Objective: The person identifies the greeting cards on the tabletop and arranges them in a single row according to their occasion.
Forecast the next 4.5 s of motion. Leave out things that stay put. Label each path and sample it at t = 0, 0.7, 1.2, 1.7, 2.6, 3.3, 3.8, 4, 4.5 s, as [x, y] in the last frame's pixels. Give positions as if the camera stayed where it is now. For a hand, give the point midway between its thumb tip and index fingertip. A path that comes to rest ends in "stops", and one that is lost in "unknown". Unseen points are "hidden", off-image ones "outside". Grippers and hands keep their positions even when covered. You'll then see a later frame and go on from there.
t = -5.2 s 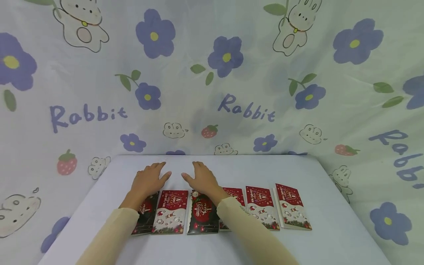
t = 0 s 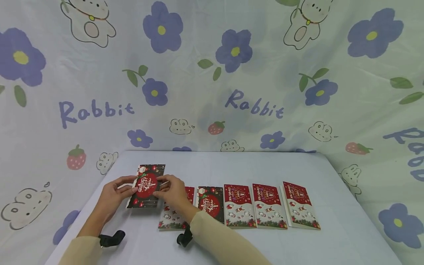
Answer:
dark green Christmas card with red circle: [147, 185] [159, 170] [167, 163] stops
left hand: [129, 183] [138, 172] [147, 167] [149, 169] [150, 173] [152, 170] [171, 168] [185, 176] [196, 186]
right hand: [147, 187] [163, 172] [170, 167] [169, 170] [161, 174] [165, 168] [187, 161] [198, 167] [212, 183]

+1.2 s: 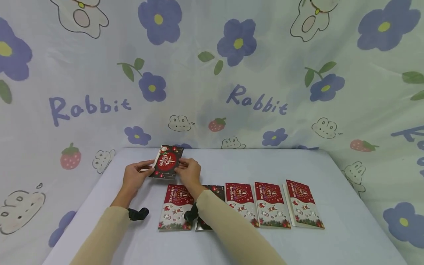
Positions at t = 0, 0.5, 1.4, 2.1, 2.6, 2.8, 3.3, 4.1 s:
left hand: [145, 166] [148, 168] [149, 171] [150, 168] [170, 167] [185, 175] [197, 185] [194, 188]
right hand: [169, 165] [168, 168] [160, 172] [164, 166] [187, 160] [199, 166] [213, 183] [216, 184]

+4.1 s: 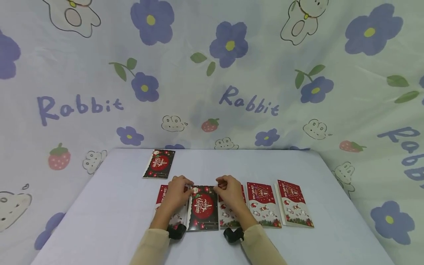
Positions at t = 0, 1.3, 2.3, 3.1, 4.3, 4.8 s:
dark green Christmas card with red circle: [203, 206] [203, 206] [215, 192] [210, 184] [201, 180] [193, 169]
left hand: [186, 189] [186, 184] [197, 185] [191, 182] [184, 179] [176, 168]
right hand: [208, 184] [207, 185] [223, 173] [218, 173] [207, 181] [198, 170]

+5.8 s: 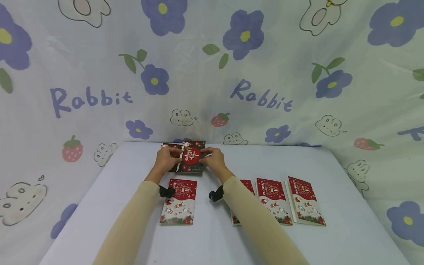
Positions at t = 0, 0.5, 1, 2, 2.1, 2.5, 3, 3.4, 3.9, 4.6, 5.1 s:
left hand: [174, 156] [174, 158] [174, 160] [174, 160] [174, 160] [174, 159] [168, 174] [165, 180] [164, 184] [163, 183] [167, 181]
right hand: [192, 157] [191, 159] [192, 160] [193, 161] [193, 161] [192, 157] [186, 169] [184, 180] [184, 186] [189, 185] [188, 182]

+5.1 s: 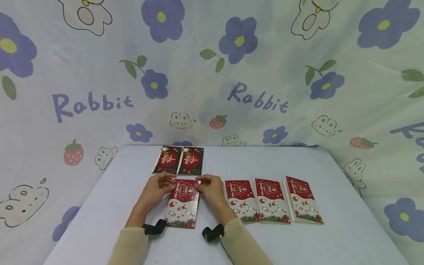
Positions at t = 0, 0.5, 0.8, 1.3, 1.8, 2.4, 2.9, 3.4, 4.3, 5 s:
red and white Christmas card: [183, 202] [191, 194] [197, 190] [197, 190] [191, 182] [188, 179] [189, 179] [194, 174] [212, 157] [215, 160]
left hand: [167, 182] [174, 182] [180, 186] [181, 187] [174, 181] [171, 179] [172, 179] [176, 174] [196, 155] [200, 159]
right hand: [188, 183] [196, 175] [202, 171] [203, 171] [197, 169] [191, 178] [192, 178] [197, 173] [213, 156] [216, 159]

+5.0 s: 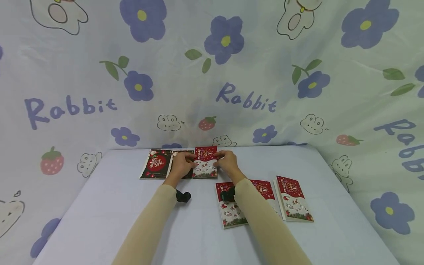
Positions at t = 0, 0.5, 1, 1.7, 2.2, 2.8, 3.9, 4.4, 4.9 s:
left hand: [190, 161] [190, 162] [190, 163] [190, 164] [190, 164] [191, 164] [195, 162] [204, 176] [210, 185]
right hand: [207, 161] [206, 162] [206, 163] [206, 163] [207, 163] [207, 163] [217, 158] [228, 169] [230, 178]

